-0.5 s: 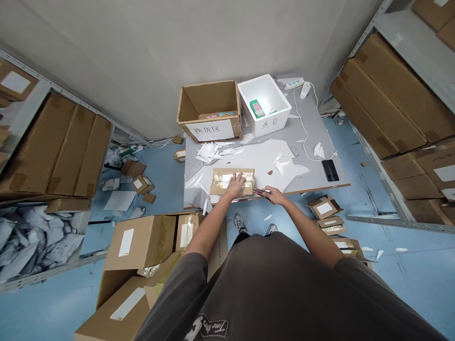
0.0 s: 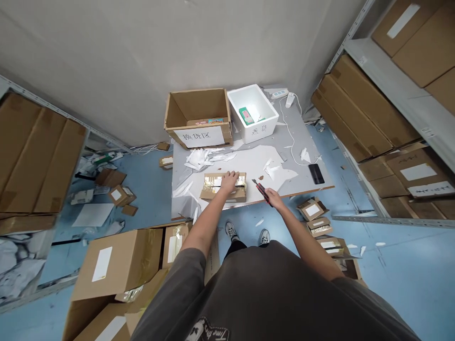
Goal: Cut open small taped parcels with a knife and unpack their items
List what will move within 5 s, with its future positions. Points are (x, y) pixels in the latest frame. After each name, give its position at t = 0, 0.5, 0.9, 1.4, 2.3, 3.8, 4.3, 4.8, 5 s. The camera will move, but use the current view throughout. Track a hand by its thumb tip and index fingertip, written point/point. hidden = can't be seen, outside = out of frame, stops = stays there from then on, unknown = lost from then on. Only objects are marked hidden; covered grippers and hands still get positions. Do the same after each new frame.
small taped cardboard parcel: (223, 187) (223, 187) (224, 188) (224, 188) (223, 188) (219, 182) (209, 190) stops
red and black utility knife: (262, 191) (257, 190) (257, 189) (255, 187) (262, 179) (239, 183) (234, 170) (240, 191) (239, 189)
left hand: (237, 189)/(239, 174) (237, 188)/(238, 178) (236, 190)/(238, 180) (235, 191)/(238, 180) (237, 187)/(236, 180) (214, 199)/(224, 190) (222, 205)/(222, 189) stops
right hand: (264, 188)/(264, 195) (258, 193)/(255, 188) (258, 191)/(255, 186) (257, 191)/(254, 185) (259, 181)/(260, 178) (233, 191)/(238, 190) (230, 178)/(233, 176) (237, 191)/(241, 194) (235, 190)/(238, 191)

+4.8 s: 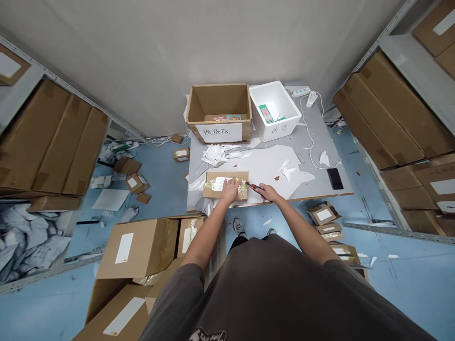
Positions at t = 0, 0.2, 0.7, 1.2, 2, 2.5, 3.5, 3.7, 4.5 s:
small taped cardboard parcel: (225, 185) (225, 186) (226, 186) (226, 185) (226, 183) (226, 185) (227, 185) (227, 184) (242, 181)
red and black utility knife: (258, 189) (257, 188) (255, 186) (257, 196) (259, 189) (258, 186) (264, 185) (253, 191) (258, 166)
left hand: (240, 202)/(241, 183) (240, 203)/(240, 183) (240, 203)/(242, 184) (239, 204)/(241, 183) (238, 181)/(243, 172) (239, 183)/(243, 177) (241, 183)/(242, 178) (232, 181)/(232, 174) (234, 197)/(230, 185)
right hand: (255, 189)/(258, 193) (253, 188)/(255, 189) (254, 188)/(258, 189) (253, 196)/(258, 200) (259, 191)/(259, 188) (257, 189)/(256, 184) (264, 187)/(264, 186) (246, 196)/(250, 198) (253, 169)/(255, 170)

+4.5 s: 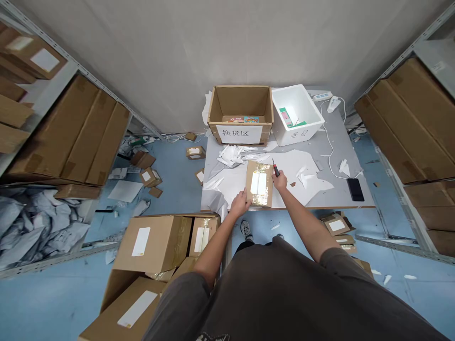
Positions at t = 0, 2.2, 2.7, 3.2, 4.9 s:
small taped cardboard parcel: (259, 184) (253, 178) (250, 178) (251, 179) (252, 182)
red and black utility knife: (276, 170) (270, 191) (261, 188) (268, 190) (251, 170)
left hand: (250, 200)/(246, 187) (238, 193)/(242, 191) (237, 189)/(237, 190) (246, 201)/(246, 192) (247, 190)/(244, 166)
right hand: (271, 172)/(272, 174) (263, 196)/(265, 194) (253, 193)/(257, 193) (263, 196)/(269, 195) (250, 176)/(250, 166)

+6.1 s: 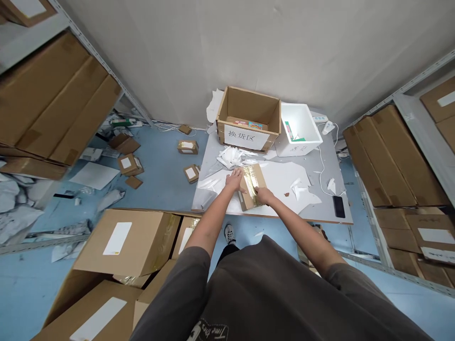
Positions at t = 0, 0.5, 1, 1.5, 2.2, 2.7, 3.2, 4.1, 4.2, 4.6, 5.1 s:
small taped cardboard parcel: (252, 187) (253, 187) (253, 187) (255, 188) (260, 191) stops
red and black utility knife: (257, 190) (261, 203) (263, 208) (280, 200) (289, 195) (286, 201) (287, 198) (290, 203) stops
right hand: (257, 198)/(255, 192) (264, 214)/(260, 206) (269, 219)/(262, 204) (282, 205)/(278, 194) (292, 200)/(288, 191) (288, 201)/(285, 202) (288, 198)/(288, 202) (285, 200)/(289, 206) stops

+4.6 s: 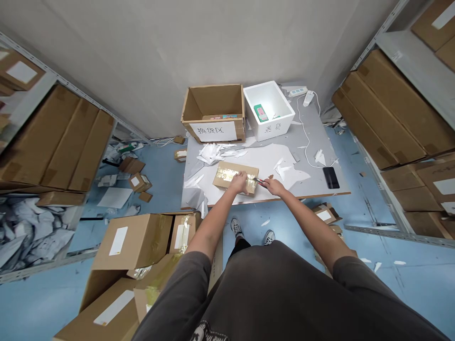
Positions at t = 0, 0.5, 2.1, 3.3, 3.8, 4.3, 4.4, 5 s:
left hand: (246, 196)/(248, 178) (246, 196)/(248, 179) (246, 196)/(250, 177) (245, 195)/(248, 179) (248, 180)/(250, 171) stops

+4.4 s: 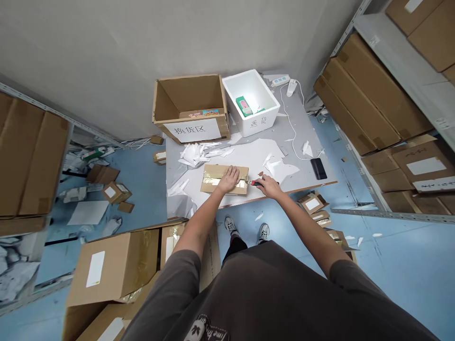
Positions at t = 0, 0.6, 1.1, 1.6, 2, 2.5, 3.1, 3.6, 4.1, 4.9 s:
small taped cardboard parcel: (225, 180) (225, 180) (225, 180) (225, 181) (225, 180) (226, 179) (224, 181) (214, 181) stops
red and black utility knife: (257, 184) (257, 179) (259, 179) (266, 174) (263, 178) (252, 177) (242, 174) (238, 171) (250, 176) (244, 178)
left hand: (239, 180)/(240, 171) (240, 179)/(241, 170) (240, 178)/(241, 170) (240, 178)/(240, 172) (232, 181)/(232, 172) (215, 184)/(215, 173) (212, 195)/(221, 187) (219, 200)/(226, 187) (235, 192)/(232, 177) (233, 195)/(233, 177)
right hand: (258, 186)/(255, 182) (257, 184)/(254, 180) (257, 183)/(255, 181) (265, 177)/(263, 174) (260, 181)/(260, 176) (245, 180)/(250, 179) (236, 179)/(242, 178) (231, 178)/(239, 174) (244, 173)/(248, 175) (245, 180)/(248, 181)

